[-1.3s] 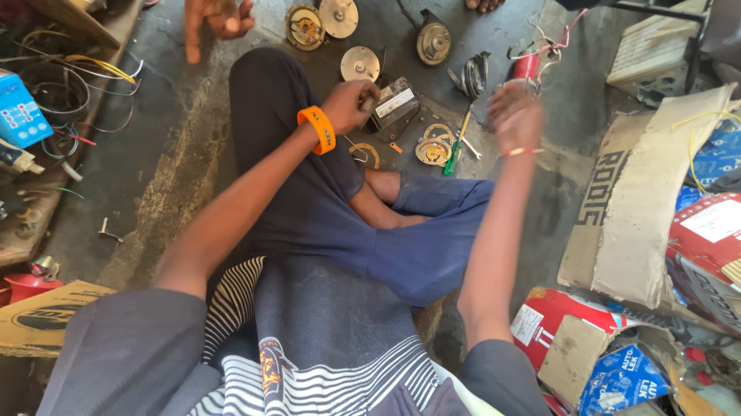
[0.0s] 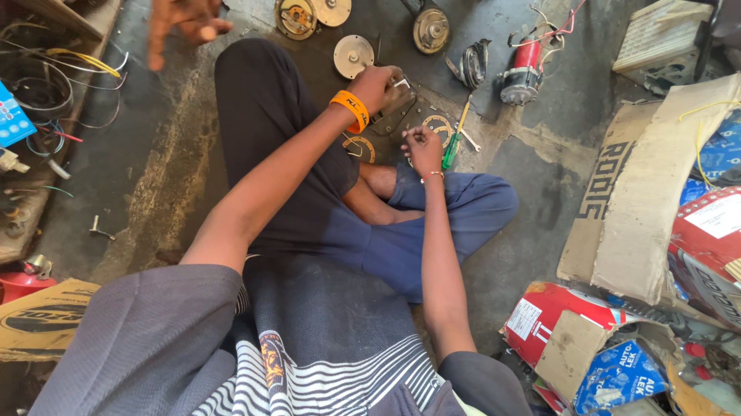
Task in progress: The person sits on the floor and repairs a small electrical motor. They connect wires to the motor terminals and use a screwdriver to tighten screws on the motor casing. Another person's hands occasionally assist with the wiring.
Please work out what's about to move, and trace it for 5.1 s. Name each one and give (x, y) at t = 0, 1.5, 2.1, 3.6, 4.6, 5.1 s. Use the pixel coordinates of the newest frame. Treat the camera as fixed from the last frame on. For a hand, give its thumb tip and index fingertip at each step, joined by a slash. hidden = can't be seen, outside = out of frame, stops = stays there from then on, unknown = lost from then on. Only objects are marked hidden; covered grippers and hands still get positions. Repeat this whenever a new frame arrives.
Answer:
left hand: (401, 90)/(399, 76) (398, 129)/(399, 132) (368, 126)/(366, 127) (30, 121)/(28, 123) unknown
right hand: (406, 132)/(407, 135) (405, 137)/(411, 126) (408, 141)/(404, 140) (409, 154)/(409, 151) (413, 158)/(414, 154) (415, 158)/(417, 155)

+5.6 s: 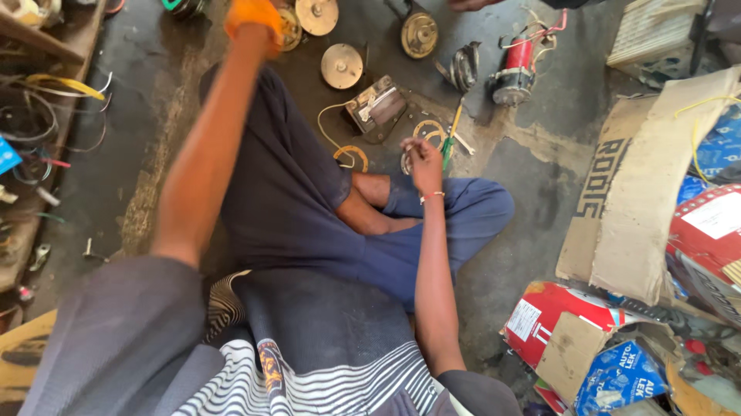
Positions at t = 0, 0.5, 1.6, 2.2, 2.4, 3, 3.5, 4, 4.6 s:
left hand: (352, 36)/(355, 24) (364, 108)/(370, 99) (364, 119)/(374, 95) (363, 116)/(373, 91) (367, 112)/(373, 94) (372, 120)/(381, 96) (371, 121)/(381, 97) (368, 121)/(381, 99) (386, 109)/(391, 92)
right hand: (408, 143)/(404, 139) (380, 102)/(382, 100) (379, 112)/(381, 93) (377, 109)/(388, 108) (394, 109)/(396, 104) (385, 109)/(386, 109) (380, 112)/(378, 121) stops

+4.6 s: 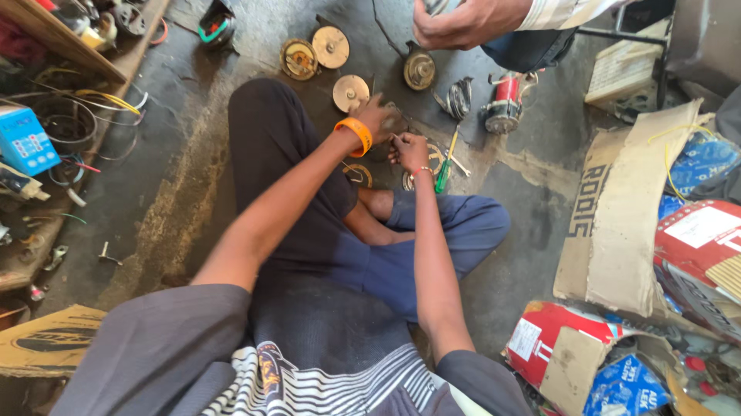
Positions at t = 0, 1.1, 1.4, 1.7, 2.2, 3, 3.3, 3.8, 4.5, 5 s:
small boxy motor with white label and wires: (390, 119) (386, 130) stops
left hand: (398, 132)/(402, 117) (375, 141)/(385, 127) (377, 143)/(386, 128) (372, 146)/(385, 130) (369, 148)/(383, 132) (376, 154)/(385, 132) stops
right hand: (392, 134)/(391, 143) (389, 140)/(390, 151) (385, 142)/(387, 154) (383, 144)/(385, 155) (385, 144)/(386, 155) (384, 147)/(384, 158) (385, 145)/(385, 157) (398, 140)/(395, 138) (390, 144)/(391, 144) (389, 145)/(384, 154)

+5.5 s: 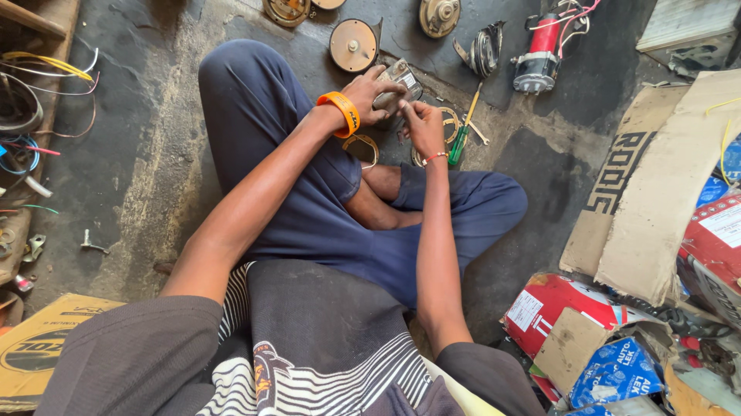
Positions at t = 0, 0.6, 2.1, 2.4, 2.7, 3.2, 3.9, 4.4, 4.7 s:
right hand: (401, 104)/(399, 119) (397, 107)/(393, 122) (397, 107)/(394, 123) (401, 105)/(397, 122) (398, 107)/(395, 125) (401, 103)/(398, 121) (403, 105)/(400, 124) (416, 103)/(412, 101) (408, 109)/(409, 101)

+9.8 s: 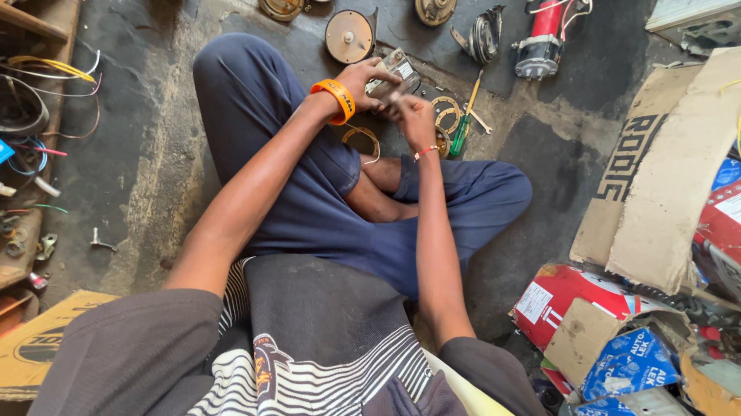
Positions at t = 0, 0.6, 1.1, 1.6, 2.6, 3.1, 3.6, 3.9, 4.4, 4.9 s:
tiny copper-coloured piece: hidden hidden hidden hidden hidden hidden (417, 94) (409, 98) (405, 99) (399, 109)
right hand: (396, 95)/(394, 111) (402, 93)/(401, 111) (399, 97)/(396, 115) (401, 95)/(400, 114) (399, 97)/(400, 119) (392, 102)/(392, 121) (424, 94)/(414, 95) (415, 102)/(408, 100) (418, 102)/(413, 96) (403, 107)/(405, 105)

